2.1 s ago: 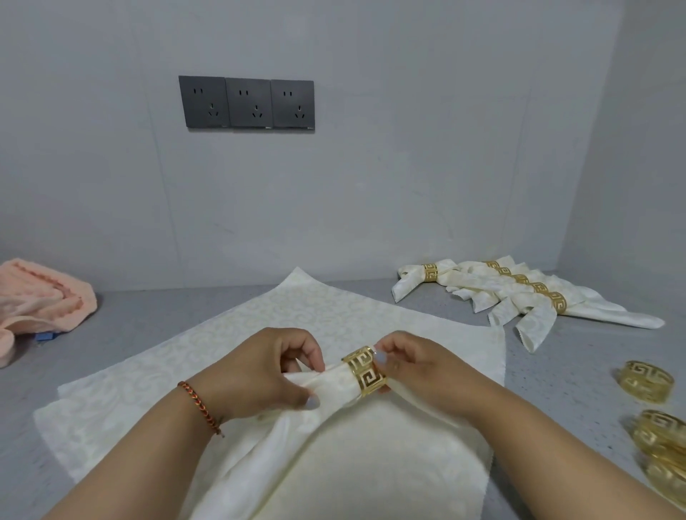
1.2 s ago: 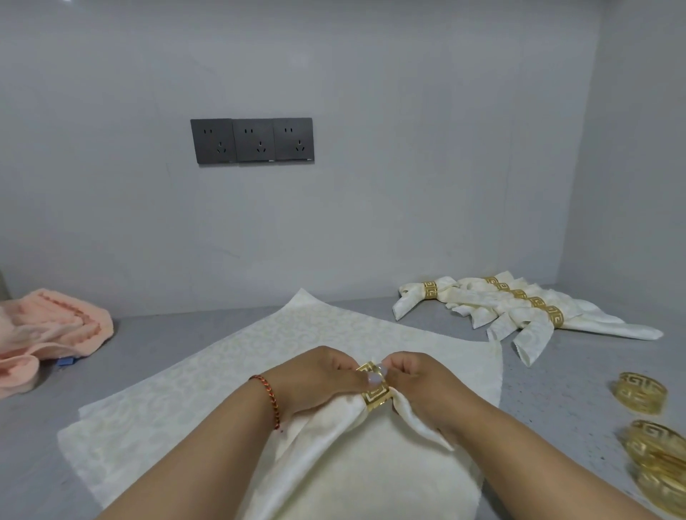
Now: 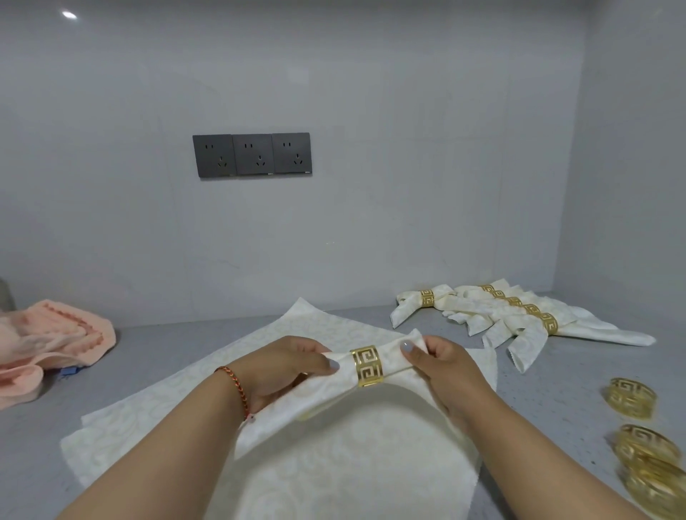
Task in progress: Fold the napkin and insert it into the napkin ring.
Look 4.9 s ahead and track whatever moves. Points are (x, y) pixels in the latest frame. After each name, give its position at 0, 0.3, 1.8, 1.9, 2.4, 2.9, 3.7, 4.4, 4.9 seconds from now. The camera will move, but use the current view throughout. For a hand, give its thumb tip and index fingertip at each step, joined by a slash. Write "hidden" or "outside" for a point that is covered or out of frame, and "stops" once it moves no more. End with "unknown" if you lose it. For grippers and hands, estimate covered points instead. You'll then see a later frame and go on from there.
cream cloth napkin: (359, 370) (372, 362) (427, 303) stops
gold napkin ring: (368, 366) (377, 358) (435, 302) stops
cream cloth napkin: (322, 431) (322, 431) (322, 431) (322, 431) (322, 431) (322, 431) (313, 473) (306, 440) (302, 485)
left hand: (339, 374)/(340, 370) (340, 383)/(335, 354) (409, 305)/(408, 298) (409, 300)/(407, 294) (374, 322)/(380, 319) (311, 496)/(308, 483) outside (287, 505)/(273, 502) outside
right hand: (401, 342)/(409, 363) (408, 338)/(409, 357) (459, 293)/(456, 300) (458, 287)/(454, 294) (399, 313)/(395, 323) (333, 513)/(329, 487) (337, 494)/(353, 503) (363, 421)/(404, 452) (388, 484)/(452, 511)

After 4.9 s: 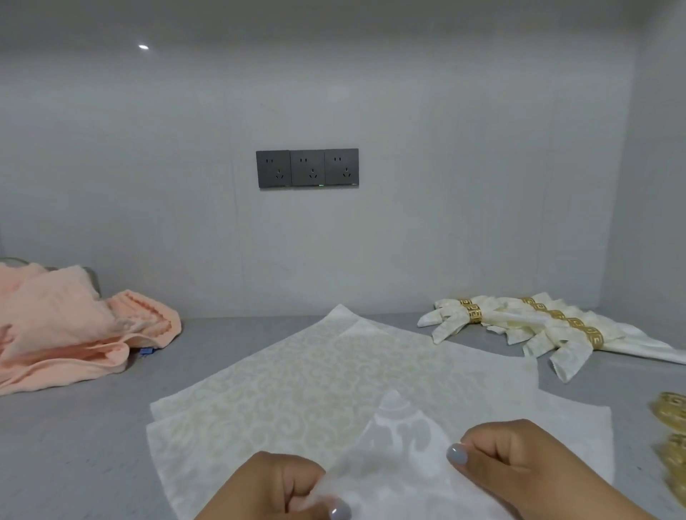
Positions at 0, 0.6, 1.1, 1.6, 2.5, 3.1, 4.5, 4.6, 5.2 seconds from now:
cream cloth napkin: (370, 440) (376, 445) (374, 431) (377, 433) (380, 434) (380, 428) (381, 438) stops
left hand: (350, 496)/(287, 518) (346, 376)/(319, 377) (342, 350)/(336, 353) (337, 348)/(331, 349) (363, 350)/(353, 343) (350, 343)/(346, 340) (361, 351)/(354, 348) (358, 351)/(355, 347) (365, 351)/(349, 355)
right hand: (444, 445)/(500, 474) (407, 372)/(433, 384) (390, 342)/(401, 347) (387, 338)/(400, 343) (380, 345)/(388, 340) (391, 343)/(390, 337) (380, 349)/(382, 345) (382, 348)/(381, 344) (381, 352)/(392, 355)

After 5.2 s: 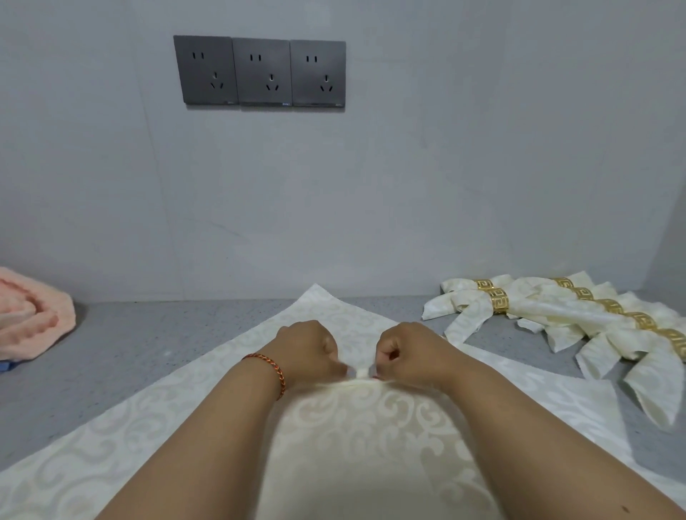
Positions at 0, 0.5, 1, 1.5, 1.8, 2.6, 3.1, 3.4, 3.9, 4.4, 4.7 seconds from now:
cream cloth napkin: (364, 448) (362, 453) (362, 458) (362, 466) (359, 462) (363, 495) (364, 487) (362, 495) (361, 518) (363, 510) outside
left hand: (351, 368)/(327, 375) (343, 385)/(336, 377) (331, 397)/(333, 392) (341, 405)/(337, 383) (333, 407)/(330, 390) (304, 409)/(325, 411) (331, 422)/(324, 394) (309, 430)/(316, 418) (322, 448)/(300, 467) (316, 463)/(320, 457) (296, 478)/(318, 487)
right hand: (375, 370)/(392, 375) (371, 379)/(374, 372) (393, 386)/(386, 389) (378, 403)/(376, 378) (382, 401)/(387, 387) (409, 404)/(389, 407) (398, 425)/(388, 397) (416, 412)/(402, 422) (414, 445)/(416, 456) (422, 438)/(416, 449) (446, 470)/(439, 502)

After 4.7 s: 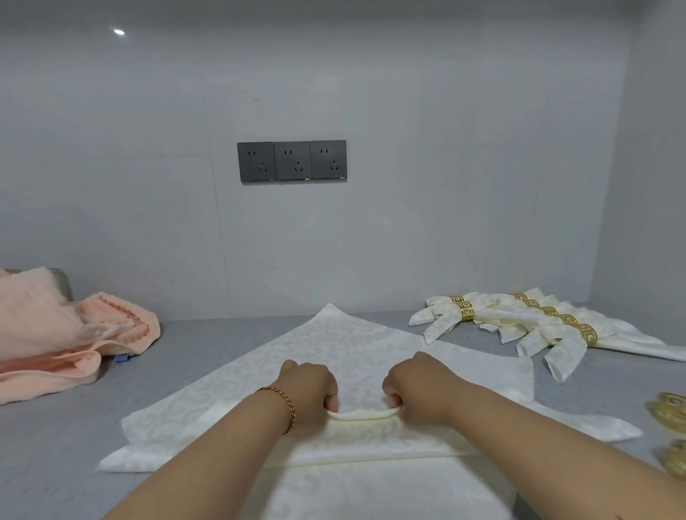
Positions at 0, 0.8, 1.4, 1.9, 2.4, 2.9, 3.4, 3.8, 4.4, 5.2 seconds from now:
cream cloth napkin: (364, 431) (363, 433) (365, 438) (362, 448) (364, 453) (323, 459) (284, 462) (280, 461) (287, 463) (371, 452)
left hand: (322, 401)/(335, 409) (320, 413)/(325, 411) (331, 430)/(329, 417) (310, 435)/(322, 438) (343, 499)/(348, 467) (297, 433)/(305, 467) (268, 459)/(271, 440) (266, 465)/(267, 441) (232, 444)/(257, 456) (341, 435)/(332, 430)
right hand: (409, 396)/(402, 407) (409, 405)/(404, 406) (402, 425)/(395, 414) (422, 425)/(414, 431) (403, 469)/(372, 427) (328, 489)/(317, 435) (293, 514)/(273, 447) (296, 512)/(273, 449) (296, 505)/(275, 447) (328, 439)/(333, 440)

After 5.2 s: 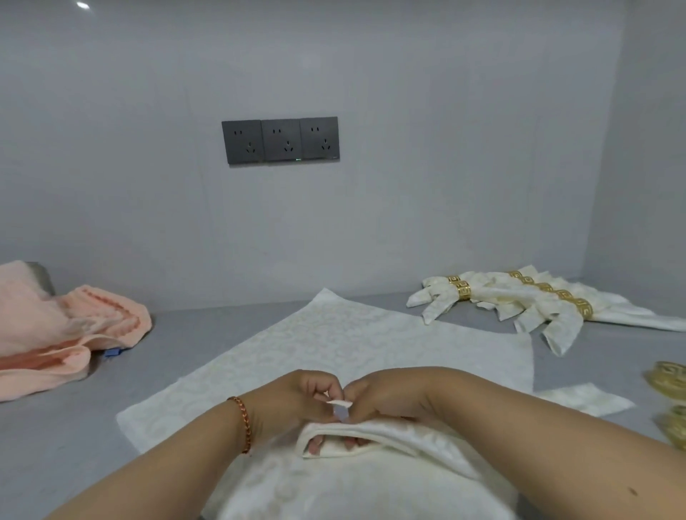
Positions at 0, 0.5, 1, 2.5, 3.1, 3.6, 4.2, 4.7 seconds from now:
cream cloth napkin: (381, 434) (380, 424) (395, 445) (423, 443) (416, 439) (398, 453) (387, 445) (385, 448)
left hand: (349, 419)/(339, 415) (332, 411)/(335, 422) (363, 423)/(354, 424) (390, 473)/(362, 467) (363, 491)/(365, 490) (343, 428)/(370, 437) (383, 426)/(357, 430) (377, 440)/(368, 422)
right hand: (336, 424)/(340, 425) (353, 410)/(361, 418) (374, 428)/(388, 426) (435, 430)/(453, 418) (458, 380)/(437, 414) (422, 430)/(418, 425) (384, 414)/(419, 417) (386, 427)/(397, 417)

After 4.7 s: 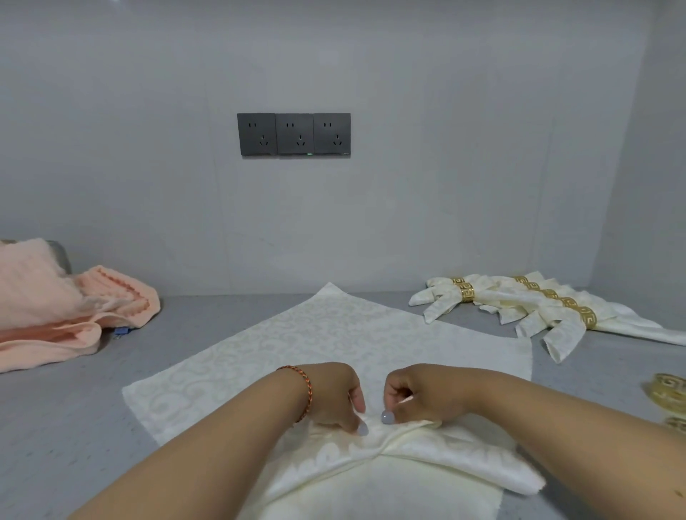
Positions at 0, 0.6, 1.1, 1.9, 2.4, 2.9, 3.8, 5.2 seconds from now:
cream cloth napkin: (375, 437) (384, 406) (420, 394) (404, 401) (355, 380) (328, 373) (348, 404) (365, 440)
gold napkin ring: (668, 392) (668, 392) (655, 387) (639, 379) (578, 353) (499, 380) (432, 401) (428, 414)
left hand: (368, 429)/(361, 412) (378, 398)/(382, 385) (413, 383)/(436, 384) (397, 395)/(423, 391) (343, 380)/(372, 362) (308, 375)/(343, 357) (332, 406)/(377, 377) (367, 460)/(396, 425)
right hand: (378, 417)/(389, 409) (394, 392)/(410, 395) (433, 355)/(445, 368) (650, 380)/(652, 368) (574, 347)/(593, 359) (507, 400)/(485, 363) (433, 417)/(446, 384) (438, 436)/(432, 387)

